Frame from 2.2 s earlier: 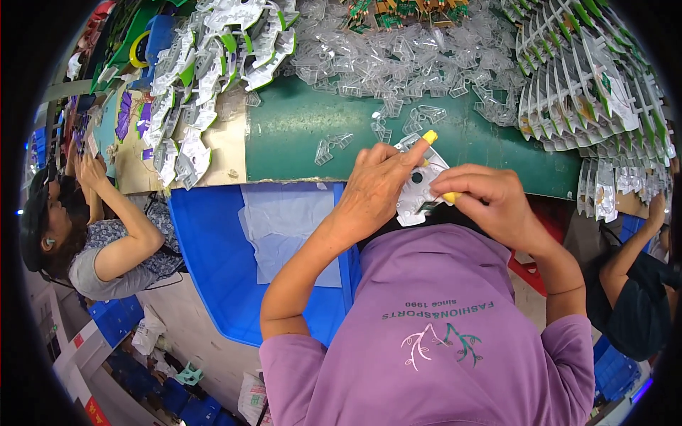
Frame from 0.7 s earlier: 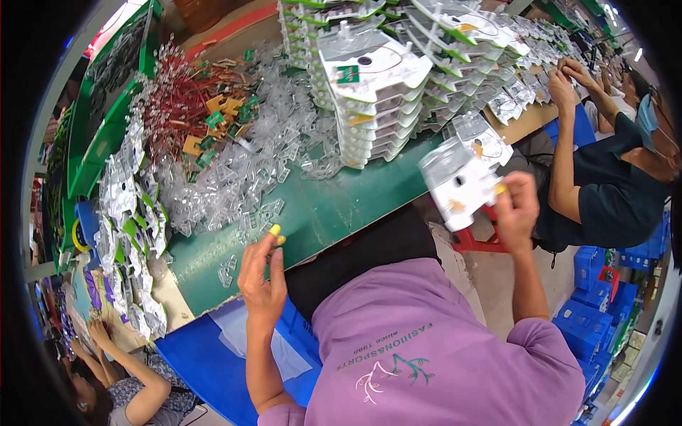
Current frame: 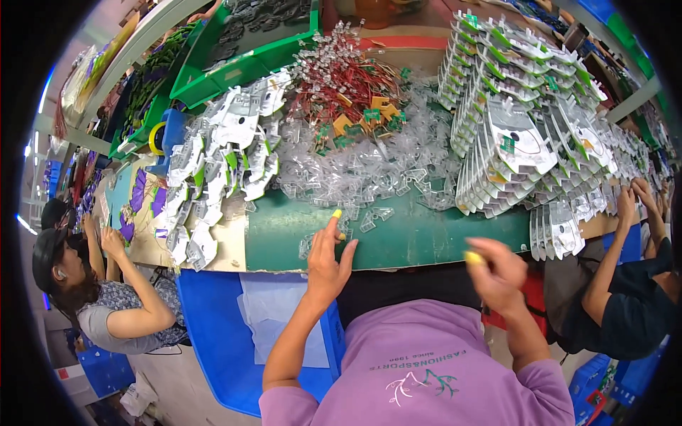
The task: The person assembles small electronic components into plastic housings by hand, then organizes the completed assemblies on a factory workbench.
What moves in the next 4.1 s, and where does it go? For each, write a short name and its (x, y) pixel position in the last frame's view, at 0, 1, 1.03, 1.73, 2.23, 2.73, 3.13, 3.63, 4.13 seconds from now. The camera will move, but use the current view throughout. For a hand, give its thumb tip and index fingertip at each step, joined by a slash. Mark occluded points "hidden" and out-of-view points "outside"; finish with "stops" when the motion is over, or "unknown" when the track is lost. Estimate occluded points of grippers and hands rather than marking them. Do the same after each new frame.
white and grey plastic housing: (201, 247) (201, 247) (201, 247) (201, 247) (201, 247) (201, 247) (201, 247) (201, 247) (317, 260)
small circuit board with wired LED: hidden (385, 96) (385, 94) hidden hidden hidden hidden (380, 241) hidden
left hand: (352, 241)/(336, 215) (350, 221)/(336, 193) (350, 221)/(336, 194) (381, 232)/(381, 220) (379, 237)/(382, 227) (374, 237)/(374, 226) (375, 241)/(372, 230) (261, 257)/(244, 240) (313, 286)/(306, 278)
right hand: (478, 252)/(478, 239) (409, 121)/(404, 104) (407, 122)/(400, 105) (401, 228)/(399, 218) (399, 236)/(396, 226) (390, 240)/(385, 228) (387, 243)/(377, 235) (371, 221)/(367, 217) (391, 233)/(387, 227)

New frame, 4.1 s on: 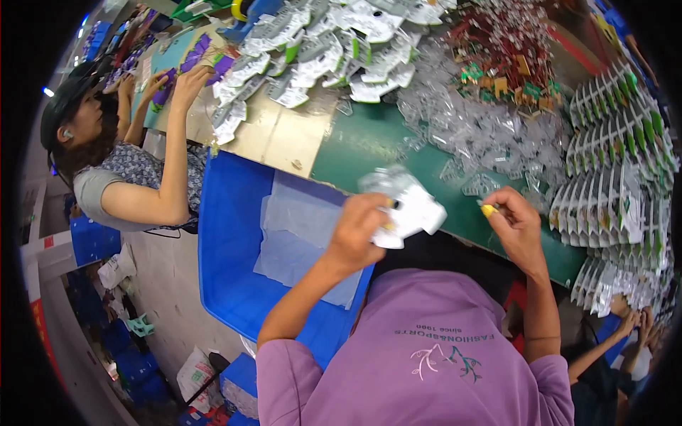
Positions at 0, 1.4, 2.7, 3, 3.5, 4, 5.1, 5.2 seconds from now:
white and grey plastic housing: (405, 206) (449, 230) (461, 230) (458, 227) (514, 262) (600, 290) (612, 295) (612, 295)
small circuit board with wired LED: hidden hidden hidden (447, 247) (495, 285) (593, 301) hidden hidden
small circuit board with wired LED: hidden hidden hidden hidden hidden hidden (488, 159) (495, 193)
left hand: (377, 228)/(379, 218) (426, 221)/(440, 206) (440, 220)/(466, 193) (437, 217)/(464, 190) (503, 285)/(528, 262) outside (413, 199)/(423, 176) (425, 197)/(434, 180)
right hand: (488, 213)/(487, 205) (467, 226)/(460, 213) (462, 258)/(460, 246) (480, 252)/(483, 238) (529, 288)/(539, 282) (606, 317)/(612, 314) (526, 178)/(523, 178) (528, 192)/(523, 192)

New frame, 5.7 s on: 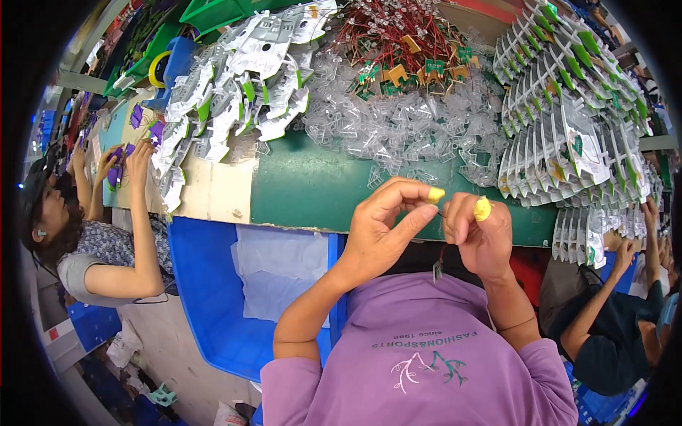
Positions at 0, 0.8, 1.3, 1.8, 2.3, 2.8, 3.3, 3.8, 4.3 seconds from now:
white and grey plastic housing: (170, 190) (170, 190) (168, 186) (317, 214) (343, 215) (368, 226) (375, 231) stops
small circuit board with wired LED: (438, 271) (408, 251) hidden hidden hidden hidden (426, 202) hidden hidden
small clear plastic piece: hidden hidden hidden hidden hidden (311, 144) (310, 185) (366, 206) (370, 202)
left hand: (427, 210)/(430, 192) (407, 224)/(411, 208) (190, 191)/(178, 181) (332, 241)/(330, 232) (362, 244)/(352, 229) (317, 171)/(322, 159) (309, 211)/(320, 193) (358, 235)/(367, 220) (371, 229)/(370, 210)
right hand: (481, 204)/(460, 238) (421, 220)/(415, 213) (423, 202)/(421, 198) (431, 213)/(429, 207) (365, 216)/(363, 211) (393, 229)/(387, 223) (402, 229)/(392, 220) (400, 226)/(389, 218) (401, 230)/(401, 214)

